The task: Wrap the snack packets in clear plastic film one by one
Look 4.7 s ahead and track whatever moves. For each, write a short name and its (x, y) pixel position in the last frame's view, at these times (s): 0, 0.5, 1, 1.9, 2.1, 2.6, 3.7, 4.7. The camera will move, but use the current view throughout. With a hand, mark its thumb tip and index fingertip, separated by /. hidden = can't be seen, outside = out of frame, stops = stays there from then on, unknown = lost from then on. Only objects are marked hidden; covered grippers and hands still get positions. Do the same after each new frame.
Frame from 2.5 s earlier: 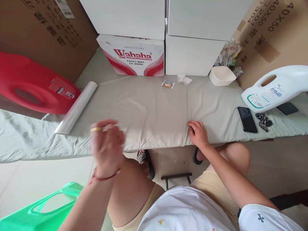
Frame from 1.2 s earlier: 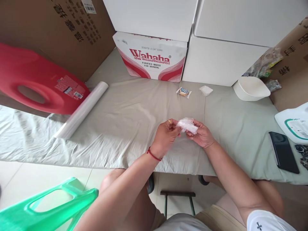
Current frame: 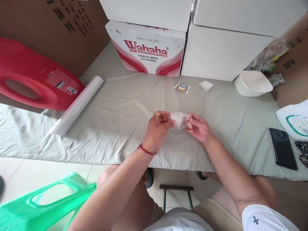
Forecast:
clear plastic film sheet: (180, 120) (188, 118) (191, 126) (182, 119) (180, 116) (188, 113) (184, 126) (182, 147)
left hand: (175, 121)/(169, 116) (170, 116)/(166, 118) (184, 132)/(175, 113) (171, 114)/(170, 120) (169, 113)/(167, 118) (177, 119)/(175, 123) (170, 105)/(163, 120) (183, 126)/(172, 131)
right hand: (189, 119)/(189, 119) (203, 111)/(204, 112) (206, 116)/(206, 119) (188, 117)/(189, 119) (190, 116)/(194, 114) (185, 118)/(188, 120) (195, 121)/(197, 121) (187, 127)/(184, 126)

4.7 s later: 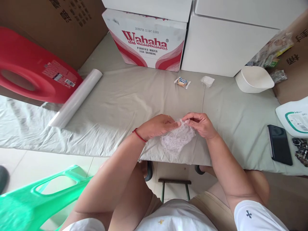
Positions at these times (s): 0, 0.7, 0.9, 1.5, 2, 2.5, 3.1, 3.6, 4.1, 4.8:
clear plastic film sheet: (178, 137) (184, 122) (194, 129) (191, 132) (198, 144) (181, 130) (178, 129) (181, 133) (181, 133) (181, 130)
left hand: (182, 120)/(171, 126) (163, 98)/(161, 109) (165, 98)/(161, 111) (178, 110)/(173, 121) (174, 148)/(171, 146) (158, 115)/(157, 115) (177, 132)/(173, 118) (169, 151)/(173, 118) (168, 151)/(175, 121) (167, 152)/(175, 122)
right hand: (185, 122)/(183, 120) (219, 122)/(218, 119) (236, 134)/(236, 132) (178, 135)/(177, 133) (226, 121)/(231, 122) (206, 113)/(211, 115) (202, 106)/(202, 108) (209, 139)/(211, 134) (192, 110)/(197, 109) (192, 103)/(194, 98)

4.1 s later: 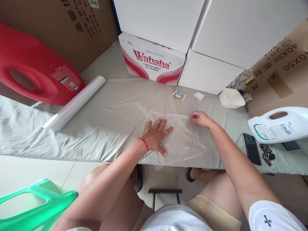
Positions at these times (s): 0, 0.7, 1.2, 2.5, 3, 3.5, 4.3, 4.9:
left hand: (166, 156)/(172, 128) (165, 157)/(172, 129) (165, 156)/(172, 129) (166, 157)/(173, 129) (168, 153)/(171, 125) (163, 150)/(166, 123) (162, 141)/(160, 120) (157, 140)/(160, 117)
right hand: (187, 119)/(191, 118) (187, 113)/(189, 109) (194, 110)/(193, 115) (192, 107)/(193, 104) (189, 120)/(194, 116) (201, 138)/(203, 137) (171, 169)/(166, 166) (179, 97)/(181, 93)

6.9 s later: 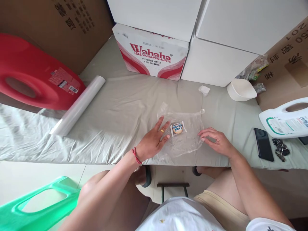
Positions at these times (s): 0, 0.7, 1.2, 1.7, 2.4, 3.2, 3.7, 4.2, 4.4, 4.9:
clear plastic film sheet: (182, 133) (177, 125) (176, 121) (176, 119) (177, 115) (175, 116) (173, 118) (172, 120) (173, 122) (173, 123)
left hand: (169, 136)/(168, 122) (152, 142)/(158, 138) (158, 125)/(158, 125) (154, 122)/(155, 124) (158, 118)/(161, 115) (162, 120)/(159, 123) (162, 121)/(168, 118) (162, 122)/(162, 115) (159, 119)/(151, 101) (156, 121)/(158, 109)
right hand: (203, 138)/(201, 140) (190, 111)/(193, 114) (192, 111)/(192, 114) (199, 109)/(200, 106) (169, 130)/(164, 121) (169, 129)/(161, 123) (176, 113)/(173, 101) (177, 117)/(169, 116) (178, 120)/(168, 122) (179, 120)/(170, 117)

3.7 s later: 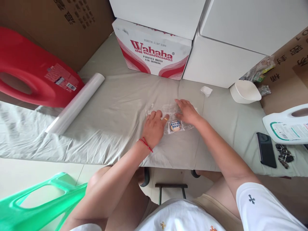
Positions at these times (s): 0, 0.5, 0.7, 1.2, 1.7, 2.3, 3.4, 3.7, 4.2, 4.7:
clear plastic film sheet: (173, 119) (172, 121) (173, 123) (173, 124) (172, 126) (181, 125) (169, 132) (169, 131) (175, 127) (173, 124)
small blue and white snack packet: (175, 126) (174, 124) (174, 126) (173, 126) (174, 126) (177, 126) (169, 133) (169, 131) (175, 127) (173, 124)
left hand: (161, 121)/(168, 119) (162, 123)/(162, 115) (159, 120)/(151, 101) (155, 121)/(158, 109) (147, 128)/(148, 130) (169, 127)/(178, 125) (162, 139)/(159, 135) (158, 138)/(158, 138) (168, 132)/(172, 125) (171, 123)/(166, 119)
right hand: (177, 113)/(174, 101) (177, 118)/(169, 117) (178, 121)/(168, 123) (179, 121)/(171, 117) (192, 125)/(186, 125) (189, 122)/(191, 122) (170, 143)/(167, 131) (168, 145)/(165, 133) (173, 144)/(172, 129) (174, 125)/(180, 117)

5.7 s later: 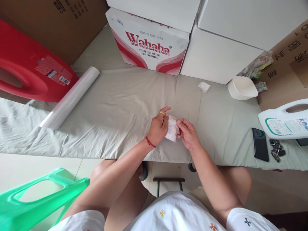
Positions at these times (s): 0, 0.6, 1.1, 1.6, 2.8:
clear plastic film sheet: (172, 128) (171, 134) (191, 129) (186, 131) hidden
small blue and white snack packet: (172, 128) (171, 134) (191, 129) (186, 131) hidden
left hand: (168, 114)/(171, 110) (172, 119)/(174, 122) (182, 137)/(189, 127) (187, 139)/(185, 144) (186, 140)/(183, 141)
right hand: (177, 121)/(177, 125) (178, 132)/(172, 127) (187, 131)/(186, 128) (188, 134)/(185, 132) unknown

